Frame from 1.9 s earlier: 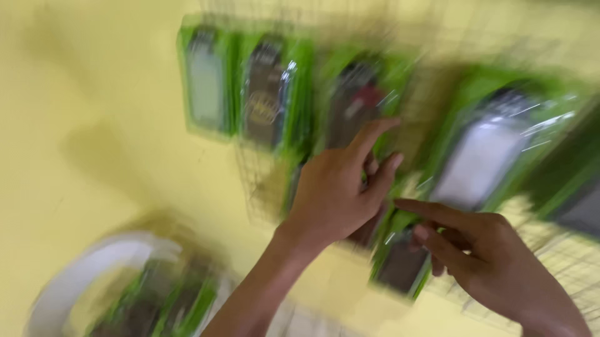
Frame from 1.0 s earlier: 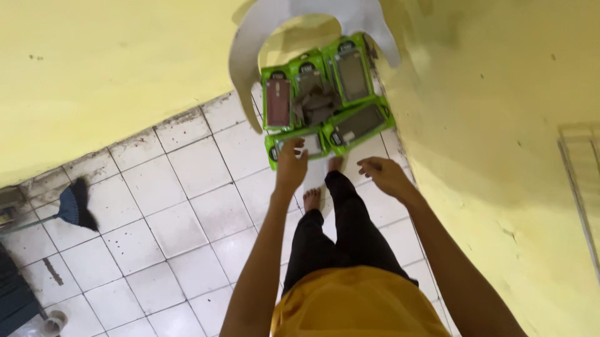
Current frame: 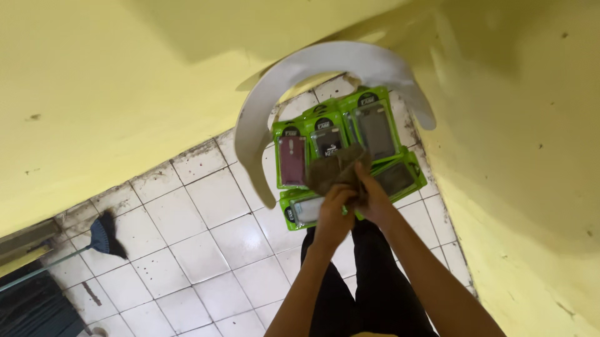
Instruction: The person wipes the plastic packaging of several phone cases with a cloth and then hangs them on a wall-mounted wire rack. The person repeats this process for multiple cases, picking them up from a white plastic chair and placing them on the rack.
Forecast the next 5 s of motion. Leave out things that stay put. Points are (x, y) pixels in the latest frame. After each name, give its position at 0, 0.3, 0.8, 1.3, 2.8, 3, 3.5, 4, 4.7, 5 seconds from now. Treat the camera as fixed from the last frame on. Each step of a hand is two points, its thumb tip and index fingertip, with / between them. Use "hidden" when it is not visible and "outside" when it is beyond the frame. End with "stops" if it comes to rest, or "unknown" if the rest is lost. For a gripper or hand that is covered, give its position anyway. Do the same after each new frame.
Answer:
dark olive-brown cloth: (337, 171) (396, 146) (433, 211) (426, 211) (299, 288) (350, 278) (583, 319) (305, 268) (328, 162) (327, 159)
smoky gray phone case in green packaging: (374, 127) (374, 127) (364, 119) (355, 121) (306, 273) (324, 252) (305, 310) (318, 290) (281, 219) (295, 222)
left hand: (353, 201)/(355, 191) (346, 176)/(348, 167) (385, 133)/(340, 125) (377, 135)/(339, 119) (260, 251)/(324, 241) (262, 264)/(326, 231) (272, 300)/(319, 263) (274, 262)/(315, 282) (245, 208)/(272, 189) (268, 211)/(289, 202)
right hand: (360, 165)/(350, 167) (417, 152)/(408, 152) (455, 214)/(450, 214) (447, 215)/(444, 212) outside outside outside outside (338, 194)/(337, 165) (335, 189)/(334, 163)

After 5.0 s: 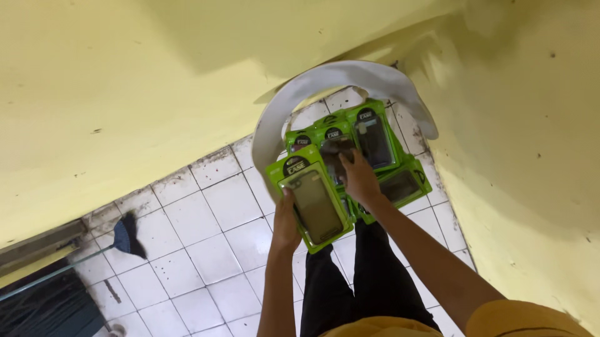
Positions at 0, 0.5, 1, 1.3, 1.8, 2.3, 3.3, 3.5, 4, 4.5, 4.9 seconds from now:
dark olive-brown cloth: (337, 156) (350, 149) (350, 149) (350, 149) (350, 149) (350, 149) (350, 149) (350, 149) (350, 149) (335, 142) (327, 131)
smoky gray phone case in green packaging: (309, 199) (419, 214) outside outside hidden hidden hidden hidden hidden hidden hidden
left hand: (285, 192)/(304, 186) (409, 187)/(411, 193) outside outside unknown
right hand: (345, 181)/(343, 157) (459, 241)/(443, 224) outside outside unknown

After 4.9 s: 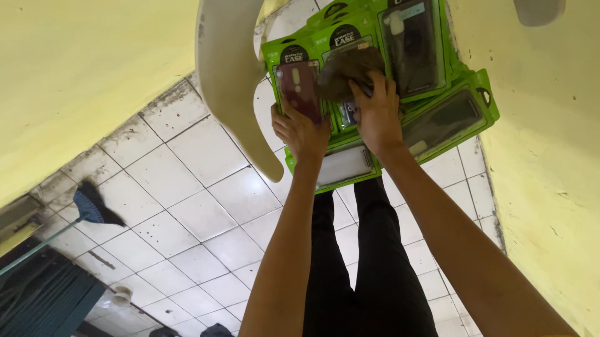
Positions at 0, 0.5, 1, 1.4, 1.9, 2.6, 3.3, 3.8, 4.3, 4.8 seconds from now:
dark olive-brown cloth: (350, 74) (353, 86) outside outside hidden outside outside (357, 148) (353, 158) (349, 168)
maroon phone case in green packaging: (299, 88) (297, 100) (409, 297) (493, 297) outside outside (277, 249) (290, 269) (394, 284) outside
left hand: (329, 117)/(280, 98) (313, 125)/(291, 102) (367, 252)/(394, 220) (367, 267)/(398, 240) outside outside/(380, 312) (256, 235)/(301, 213) (282, 270)/(287, 248) (377, 284)/(378, 258) outside
right hand: (362, 111)/(353, 83) (376, 105)/(372, 87) (434, 330)/(468, 276) outside outside outside outside/(377, 319) (352, 162)/(365, 139) (458, 260)/(467, 240) outside

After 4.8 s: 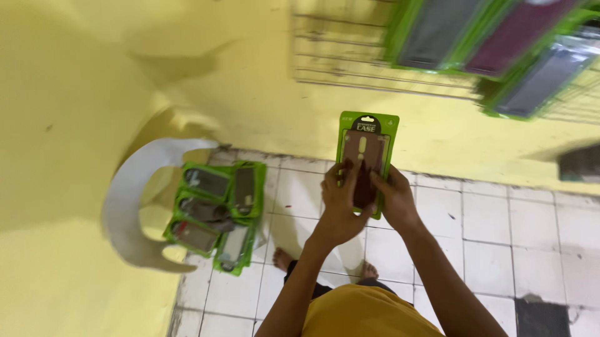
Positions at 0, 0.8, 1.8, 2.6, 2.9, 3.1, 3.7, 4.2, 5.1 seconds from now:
dark olive-brown cloth: (212, 216) (212, 216) (212, 216) (212, 216) (212, 216) (212, 216) (212, 216) (187, 209) (244, 176)
maroon phone case in green packaging: (364, 165) (567, 71) hidden hidden hidden hidden hidden hidden hidden
left hand: (364, 204)/(350, 163) (518, 119)/(498, 76) unknown
right hand: (372, 174)/(367, 162) (548, 131)/(576, 86) unknown

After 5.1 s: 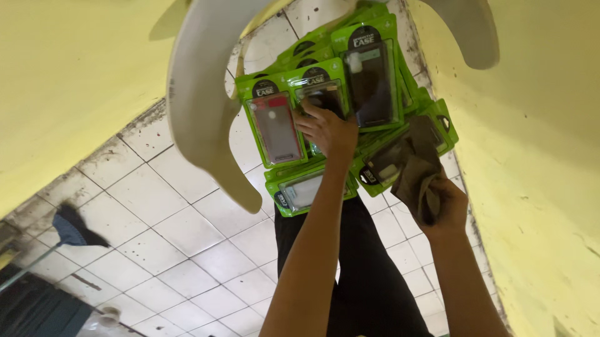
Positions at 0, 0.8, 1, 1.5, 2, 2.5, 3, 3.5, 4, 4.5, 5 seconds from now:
dark olive-brown cloth: (420, 173) (464, 198) (405, 275) outside outside outside outside outside (348, 217) (344, 201) (344, 201)
black Keep Calm phone case in green packaging: (322, 106) (336, 157) (349, 224) (314, 228) (412, 294) (431, 295) (407, 241) (344, 213) (287, 286) (312, 277) (434, 319)
left hand: (354, 114)/(302, 102) (333, 182)/(322, 137) (334, 224)/(353, 190) (261, 267)/(320, 238) outside/(385, 281) outside/(426, 301) (373, 283)/(405, 259) (305, 232)/(334, 214) (266, 318)/(278, 284) (296, 298)/(306, 273) outside/(432, 326)
right hand: (435, 181)/(425, 156) (470, 182)/(440, 168) (375, 249)/(416, 207) outside outside/(491, 317) outside outside outside (344, 212)/(345, 193) (364, 215)/(364, 202) outside

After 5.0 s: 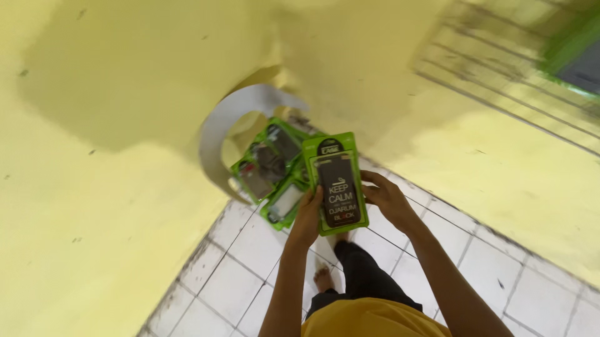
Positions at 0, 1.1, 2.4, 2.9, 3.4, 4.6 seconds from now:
dark olive-brown cloth: (269, 164) hidden hidden hidden hidden (233, 164)
black Keep Calm phone case in green packaging: (337, 185) outside hidden hidden hidden hidden
left hand: (318, 186)/(327, 181) outside unknown
right hand: (363, 187)/(359, 174) outside unknown

